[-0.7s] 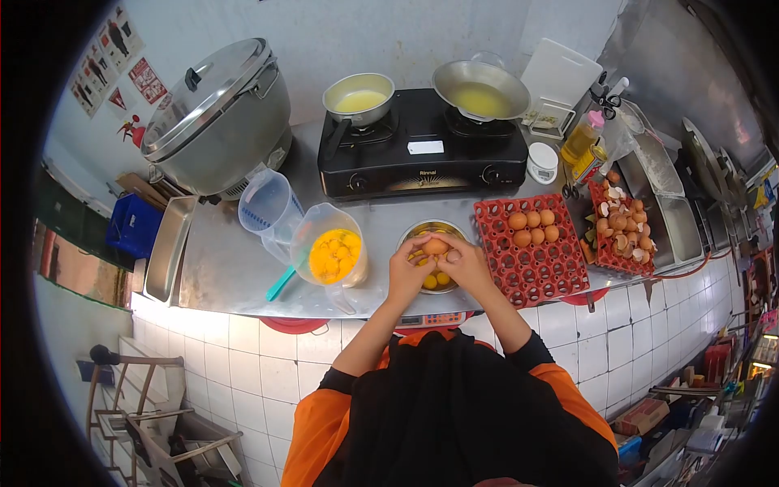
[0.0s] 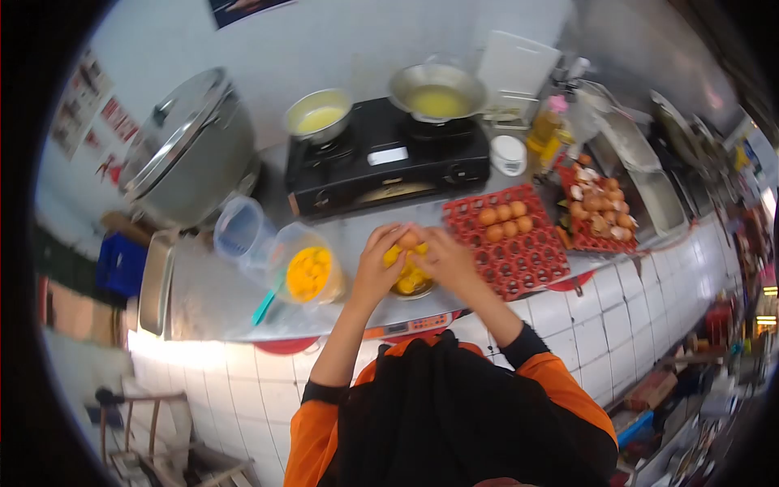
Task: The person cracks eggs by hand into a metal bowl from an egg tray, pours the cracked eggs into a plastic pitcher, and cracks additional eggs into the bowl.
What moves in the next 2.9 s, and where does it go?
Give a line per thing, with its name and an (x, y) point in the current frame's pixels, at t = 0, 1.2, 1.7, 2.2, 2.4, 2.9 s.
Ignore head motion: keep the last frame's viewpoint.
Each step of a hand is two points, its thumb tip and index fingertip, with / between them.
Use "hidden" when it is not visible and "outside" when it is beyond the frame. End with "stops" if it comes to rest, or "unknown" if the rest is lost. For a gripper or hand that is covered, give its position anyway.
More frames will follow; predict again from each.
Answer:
brown egg: (525, 224) (525, 222) (526, 219) (422, 273) (416, 266) (413, 256)
left hand: (401, 254)/(405, 228) (415, 262)/(416, 240) (421, 267)/(416, 239) (434, 283)/(428, 254) (421, 274)/(415, 248) (421, 267)/(413, 238)
right hand: (418, 256)/(413, 229) (521, 228)/(534, 219) (522, 225)/(535, 219) (434, 257)/(428, 253) (427, 256)/(431, 239) (419, 255)/(413, 236)

